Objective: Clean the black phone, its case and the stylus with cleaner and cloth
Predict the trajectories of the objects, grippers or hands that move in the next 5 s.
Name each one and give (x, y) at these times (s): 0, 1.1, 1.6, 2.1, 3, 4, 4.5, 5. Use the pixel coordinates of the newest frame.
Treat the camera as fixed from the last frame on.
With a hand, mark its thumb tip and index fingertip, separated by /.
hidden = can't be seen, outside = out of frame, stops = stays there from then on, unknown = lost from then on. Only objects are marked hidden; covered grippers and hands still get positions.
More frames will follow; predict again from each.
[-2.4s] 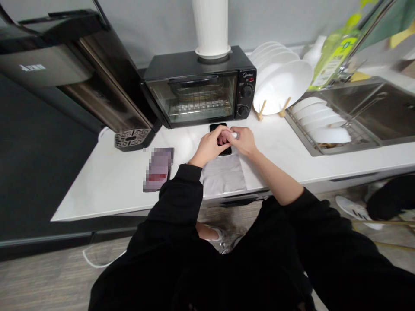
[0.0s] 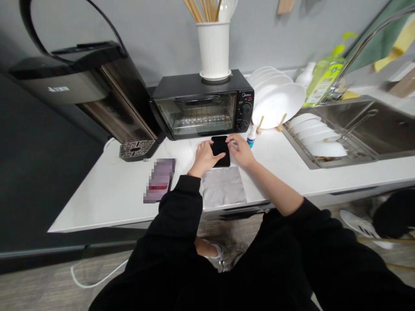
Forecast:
black phone: (221, 150) (225, 150) (226, 151) (227, 151) (225, 145) (223, 142) (218, 142) (190, 137)
left hand: (221, 155)/(213, 142) (223, 163)/(222, 141) (223, 162)/(223, 141) (224, 161)/(223, 140) (223, 155)/(220, 133) (225, 154)/(215, 128) (222, 153)/(214, 130) (193, 136)/(190, 122)
right hand: (228, 145)/(225, 143) (230, 134)/(222, 141) (233, 133)/(226, 142) unknown

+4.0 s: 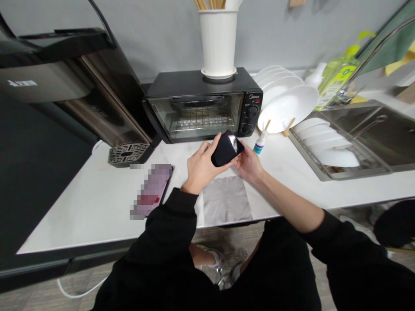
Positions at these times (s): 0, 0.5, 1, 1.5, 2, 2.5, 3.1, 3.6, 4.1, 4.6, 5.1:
black phone: (227, 149) (221, 149) (189, 144) (189, 143) (212, 145) (219, 155) (216, 160) stops
translucent phone case with black rim: hidden hidden (219, 156) (232, 166) (239, 167) (238, 170) (232, 172) (203, 195) (225, 194) (227, 194) (235, 191)
gray cleaning cloth: (226, 200) (226, 200) (226, 200) (226, 200) (226, 200) (226, 200) (226, 200) (226, 200) (266, 172) (242, 182) (225, 198)
left hand: (228, 162)/(218, 133) (225, 161)/(217, 135) (194, 144)/(190, 127) (187, 137)/(191, 128) (216, 154)/(204, 134) (221, 162)/(221, 145) (211, 150)/(219, 146) (187, 193)/(188, 186) (209, 190)/(212, 183) (228, 216)/(215, 179) (224, 215)/(215, 180)
right hand: (238, 138)/(231, 145) (236, 140)/(234, 137) (234, 141)/(233, 137) (236, 142)/(234, 141) (240, 141)/(239, 147) (237, 142)/(235, 149) (234, 145)/(231, 151) (235, 182)/(233, 175) (280, 174)/(277, 174) (234, 198)/(230, 184) (220, 231)/(219, 225)

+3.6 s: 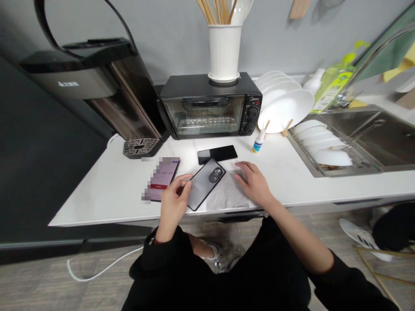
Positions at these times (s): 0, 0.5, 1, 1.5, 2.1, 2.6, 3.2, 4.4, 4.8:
translucent phone case with black rim: (206, 183) (225, 184) (227, 183) (235, 181) (229, 186) (237, 182) (228, 187) (231, 187) (238, 180)
gray cleaning cloth: (227, 192) (262, 165) (241, 174) (225, 188) (238, 174) (229, 189) (237, 172) (241, 175) (231, 179)
left hand: (192, 180)/(193, 176) (211, 180)/(214, 174) (227, 203)/(217, 169) (224, 202)/(217, 170) (227, 203)/(216, 168) (228, 203)/(217, 170) (227, 202)/(218, 169) (229, 202)/(223, 172) (220, 199)/(220, 170)
right hand: (235, 174)/(233, 168) (274, 165)/(272, 166) (233, 188)/(231, 176) (220, 213)/(219, 210) (230, 188)/(237, 180) (226, 212)/(227, 206) (221, 189)/(234, 176) (233, 194)/(243, 180) (204, 209)/(221, 189)

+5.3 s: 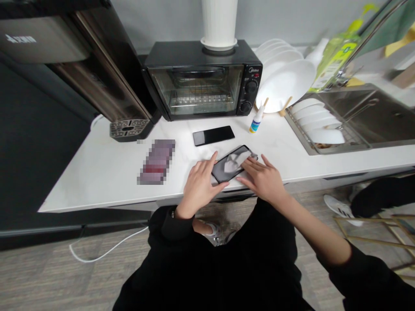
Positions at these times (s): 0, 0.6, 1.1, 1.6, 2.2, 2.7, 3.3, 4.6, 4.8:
translucent phone case with black rim: (231, 165) (236, 162) (230, 165) (238, 161) (229, 165) (234, 160) (236, 158) (232, 160) (230, 161)
gray cleaning cloth: (237, 161) (225, 168) (242, 155) (226, 168) (240, 152) (230, 165) (223, 164) (231, 164) (242, 153)
right hand: (236, 180)/(237, 166) (208, 201)/(216, 182) (233, 171)/(242, 157) (216, 197)/(217, 181) (221, 170)/(232, 156) (229, 183)/(228, 172) (203, 189)/(213, 173) (232, 181)/(232, 167) (238, 170)/(242, 154)

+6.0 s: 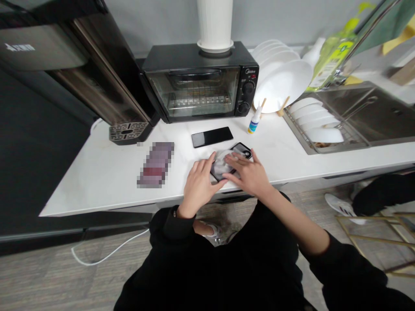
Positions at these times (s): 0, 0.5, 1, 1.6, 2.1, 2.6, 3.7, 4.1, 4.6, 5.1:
translucent phone case with black rim: (231, 161) (235, 158) (235, 158) (230, 166) (231, 165) (228, 167) (233, 168) (229, 171) stops
gray cleaning cloth: (224, 162) (222, 166) (221, 170) (224, 163) (227, 163) (231, 164) (221, 167) (235, 165) (217, 170) (238, 166)
left hand: (225, 179)/(216, 152) (224, 179)/(215, 152) (223, 179)/(217, 153) (220, 180)/(219, 158) (240, 188)/(240, 165) (243, 188)/(244, 169) (228, 197)/(229, 170) (244, 198)/(247, 171) (220, 201)/(223, 172) (248, 194)/(250, 171)
right hand: (222, 176)/(222, 161) (223, 180)/(220, 165) (217, 196)/(213, 174) (239, 170)/(236, 147) (233, 179)/(231, 156) (233, 178)/(235, 154) (235, 184)/(239, 158) stops

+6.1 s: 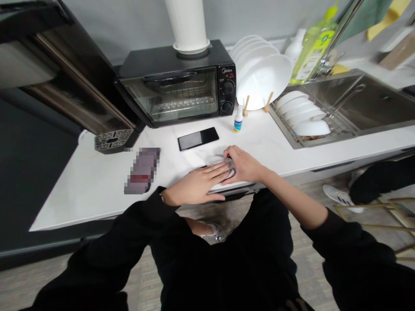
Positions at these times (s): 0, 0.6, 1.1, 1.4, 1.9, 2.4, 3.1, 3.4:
gray cleaning cloth: (222, 165) (222, 167) (199, 178) (220, 171) (202, 174) (221, 172) (199, 184) (223, 173)
left hand: (225, 199)/(232, 172) (226, 205)/(231, 173) (200, 215)/(208, 182) (223, 206)/(230, 176) (205, 206)/(210, 177) (224, 204)/(232, 177) (199, 218)/(210, 188) (226, 200)/(234, 178)

